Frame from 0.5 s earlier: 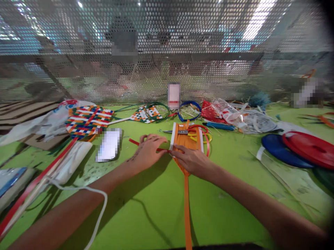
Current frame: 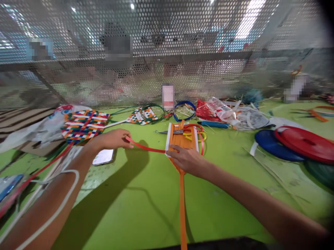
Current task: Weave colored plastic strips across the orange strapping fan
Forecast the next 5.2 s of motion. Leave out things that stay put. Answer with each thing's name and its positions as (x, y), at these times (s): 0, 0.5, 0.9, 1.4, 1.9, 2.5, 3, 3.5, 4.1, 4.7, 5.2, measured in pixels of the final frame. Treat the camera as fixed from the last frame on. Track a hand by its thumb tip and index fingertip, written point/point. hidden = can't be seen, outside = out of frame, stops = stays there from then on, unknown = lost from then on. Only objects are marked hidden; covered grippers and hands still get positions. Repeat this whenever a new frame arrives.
red plastic strip: (150, 149) (152, 150) (163, 137) (150, 149) (155, 146) (168, 138) (172, 139) (167, 136) stops
left hand: (136, 148)/(131, 143) (149, 153)/(150, 149) (166, 145)/(163, 145) (140, 133)/(139, 123) (159, 152)/(159, 148) (167, 146)/(165, 145) (166, 149)/(167, 150) (168, 149)/(167, 147) stops

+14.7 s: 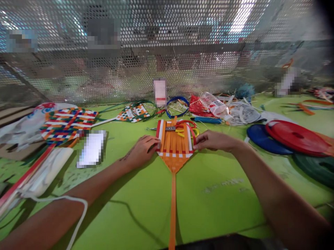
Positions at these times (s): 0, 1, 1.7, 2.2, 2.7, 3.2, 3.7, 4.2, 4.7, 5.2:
right hand: (193, 148)/(197, 150) (191, 152)/(198, 152) (195, 126)/(204, 134) (189, 136)/(194, 142) (192, 135)/(200, 141) (196, 130)/(193, 123) (195, 129)/(189, 124) (198, 128)/(192, 124) (196, 130)/(191, 127) (195, 130)/(189, 126)

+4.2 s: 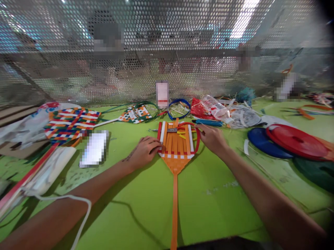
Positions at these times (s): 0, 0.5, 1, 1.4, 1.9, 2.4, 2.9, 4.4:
left hand: (160, 148)/(163, 146) (160, 148)/(163, 147) (159, 147)/(163, 147) (160, 147)/(163, 147) (160, 147)/(163, 146) (160, 147)/(163, 146) (164, 154)/(163, 149) (168, 163)/(161, 153)
right hand: (200, 130)/(193, 126) (197, 132)/(192, 129) (197, 132)/(191, 128) (196, 130)/(195, 131) (189, 147)/(201, 152) (189, 149)/(202, 153) (191, 148)/(197, 147) (191, 160)/(195, 158)

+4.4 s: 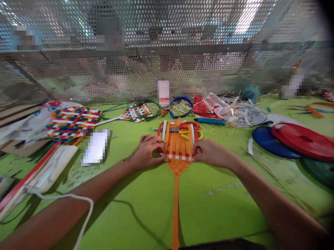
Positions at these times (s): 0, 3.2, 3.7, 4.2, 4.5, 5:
right hand: (193, 159)/(197, 157) (201, 129)/(200, 130) (205, 129)/(203, 129) (204, 129)/(202, 130) (201, 128)/(201, 135) (202, 130)/(201, 134)

